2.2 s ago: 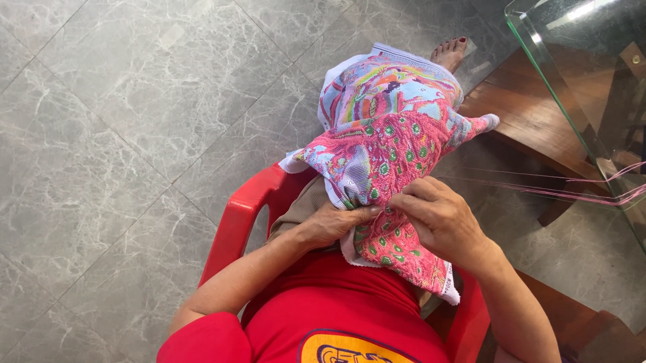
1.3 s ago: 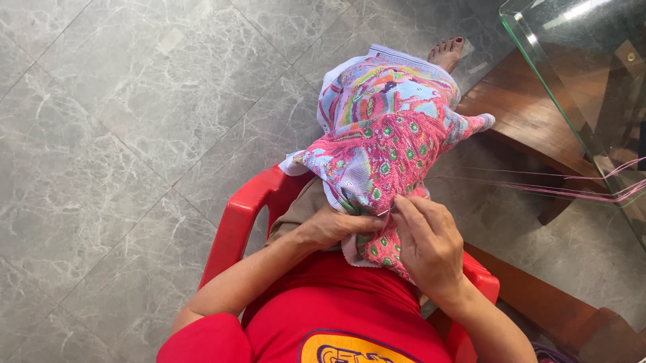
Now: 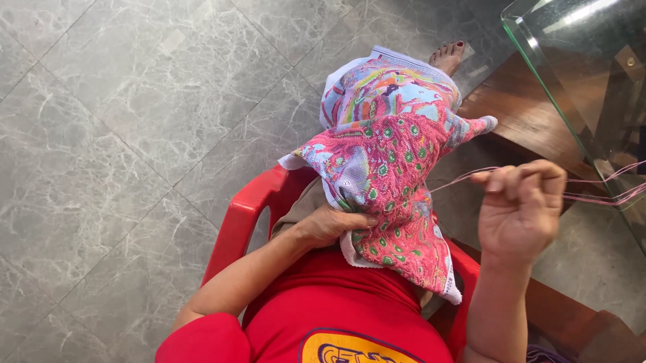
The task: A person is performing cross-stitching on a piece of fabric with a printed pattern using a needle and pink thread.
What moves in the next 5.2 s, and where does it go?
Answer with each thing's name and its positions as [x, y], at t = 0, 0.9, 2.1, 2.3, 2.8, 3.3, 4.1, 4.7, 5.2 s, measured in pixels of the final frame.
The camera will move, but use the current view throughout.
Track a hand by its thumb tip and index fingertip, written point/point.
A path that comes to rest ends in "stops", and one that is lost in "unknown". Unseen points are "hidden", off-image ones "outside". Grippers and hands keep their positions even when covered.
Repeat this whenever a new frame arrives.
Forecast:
needle with pink thread: [467, 176] [396, 206] [392, 206] [391, 206] [391, 206] [389, 205] [388, 205] [397, 203] [387, 213]
left hand: [377, 221]/[385, 203] [380, 217]/[382, 202] [387, 212]/[390, 196] [387, 212]/[391, 196] [388, 212]/[391, 196] [386, 211]/[390, 195] [386, 209]/[384, 197] [390, 212]/[389, 196] [389, 225]/[393, 203]
right hand: [525, 181]/[528, 175] [381, 222]/[399, 209] [405, 210]/[396, 206] [404, 210]/[396, 206] [403, 208]/[393, 206] [404, 207]/[392, 206] [394, 202]/[386, 203] [404, 204]/[402, 198] [391, 224]/[382, 215]

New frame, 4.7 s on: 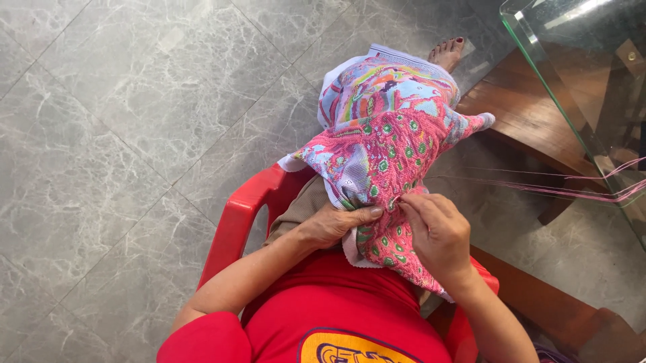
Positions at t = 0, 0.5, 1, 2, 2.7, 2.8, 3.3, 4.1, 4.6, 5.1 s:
needle with pink thread: [395, 203] [384, 213] [387, 321] [392, 212] [389, 209] [389, 209] [387, 207] [393, 207] [384, 214] [420, 341]
left hand: [387, 212]/[386, 195] [387, 225]/[391, 203] [377, 227]/[385, 210] [384, 217]/[386, 198] [386, 215]/[388, 196] [386, 214]/[388, 195] [386, 213]/[388, 196] [389, 216]/[392, 195] [386, 229]/[392, 206] [381, 230]/[388, 214]
right hand: [402, 203]/[400, 198] [388, 224]/[379, 215] [397, 362]/outside [401, 219]/[395, 213] [402, 213]/[392, 208] [402, 214]/[392, 209] [400, 207]/[392, 204] [398, 205]/[403, 199] [391, 223]/[381, 216] [438, 356]/[438, 361]

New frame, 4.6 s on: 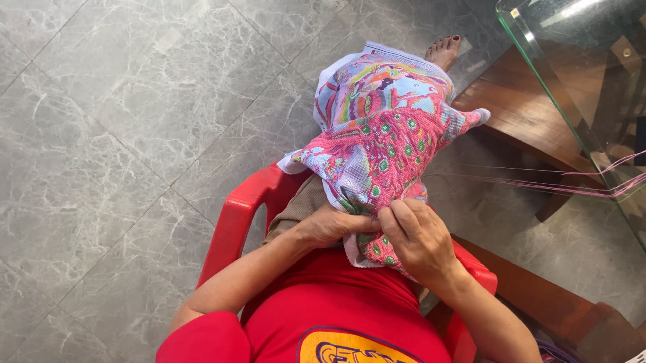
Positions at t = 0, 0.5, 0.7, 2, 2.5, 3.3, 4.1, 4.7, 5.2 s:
needle with pink thread: [382, 212] [419, 338] [419, 246] [387, 208] [388, 208] [384, 208] [387, 218] [377, 214] [427, 316]
left hand: [384, 228]/[390, 204] [380, 228]/[386, 212] [375, 221]/[383, 200] [383, 215]/[387, 197] [385, 215]/[389, 195] [381, 212]/[382, 196] [386, 222]/[395, 201] [383, 225]/[387, 200] [377, 224]/[384, 207]
right hand: [389, 222]/[379, 214] [437, 353]/[437, 358] [425, 264]/[414, 260] [399, 208]/[390, 207] [400, 208]/[389, 208] [396, 204]/[385, 204] [399, 216]/[393, 202] [388, 224]/[378, 213] [468, 340]/[456, 339]

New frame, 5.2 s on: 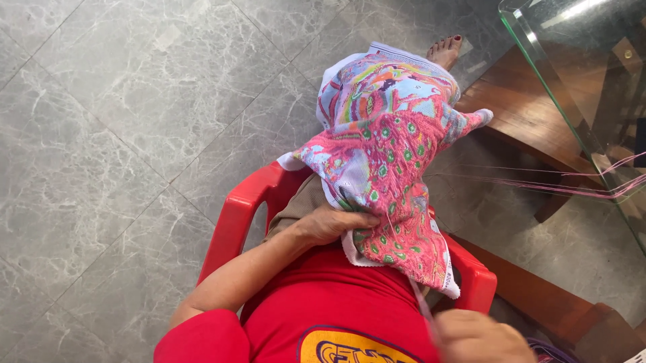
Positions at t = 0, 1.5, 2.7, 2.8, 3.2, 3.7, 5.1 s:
needle with pink thread: [427, 315] [387, 202] [385, 204] [385, 204] [382, 203] [380, 202] [378, 187]
left hand: [377, 223]/[384, 206] [383, 211]/[387, 192] [384, 215]/[385, 194] [383, 215]/[384, 192] [383, 216]/[381, 192] [379, 215]/[376, 193] [366, 191]/[367, 184]
right hand: [468, 338]/[456, 338] [400, 209]/[392, 204] [400, 210]/[389, 205] [398, 208]/[389, 204] [391, 207]/[386, 203] [393, 202]/[384, 199] [384, 187]/[377, 195]

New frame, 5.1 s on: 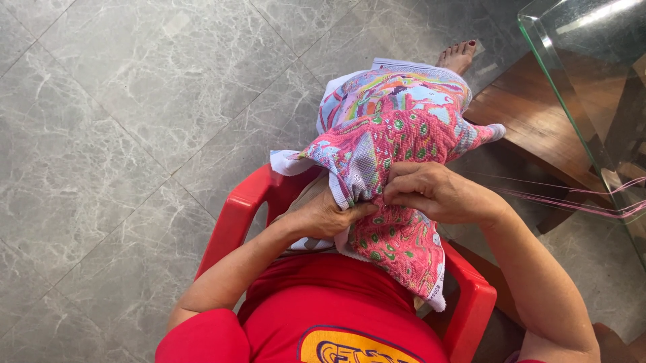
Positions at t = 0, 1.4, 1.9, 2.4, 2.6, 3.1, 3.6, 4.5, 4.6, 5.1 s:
pink patterned cross-stitch fabric: [394, 151] [391, 153] [381, 147] [385, 153] stops
needle with pink thread: [384, 198] [382, 210] [382, 301] [448, 185] [423, 164] [378, 205] [375, 205] [373, 204] [373, 205] [377, 209]
left hand: [371, 201]/[372, 193] [378, 199]/[372, 198] [344, 174]/[349, 163] [360, 208]/[364, 185] [365, 207]/[367, 190] [366, 207]/[368, 191] [368, 208]/[370, 192] [369, 202]/[373, 188] [368, 203]/[374, 191] [374, 207]/[379, 194]
right hand: [390, 198]/[383, 205] [380, 227]/[372, 219] [387, 353]/[392, 353] [508, 181]/[502, 181] [456, 158]/[458, 156] [386, 209]/[379, 207] [385, 210]/[378, 207] [380, 203]/[374, 206] [379, 204]/[374, 205] [383, 210]/[380, 209]

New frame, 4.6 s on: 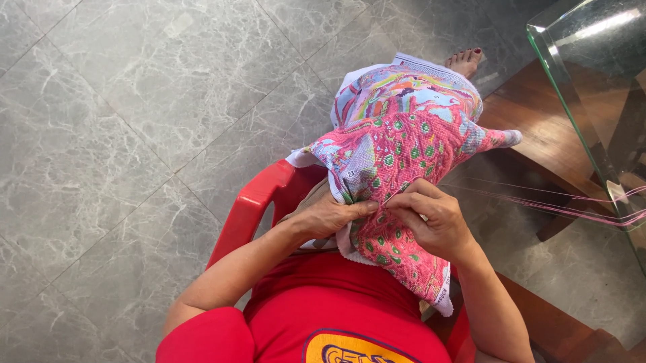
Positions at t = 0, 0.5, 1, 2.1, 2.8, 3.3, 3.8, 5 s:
needle with pink thread: [385, 206] [387, 210] [388, 212] [395, 209] [393, 208] [393, 206] [397, 208] [399, 303]
left hand: [378, 204]/[384, 192] [384, 207]/[389, 196] [386, 212]/[389, 198] [389, 211]/[391, 196] [388, 213]/[390, 197] [389, 209]/[389, 197] [386, 213]/[388, 198] [373, 218]/[379, 202]
right hand: [391, 205]/[386, 206] [394, 211]/[390, 209] [394, 213]/[393, 210] [411, 222]/[397, 211] [413, 220]/[397, 210] [410, 207]/[395, 206] [405, 208]/[407, 201] [414, 337]/[414, 337]

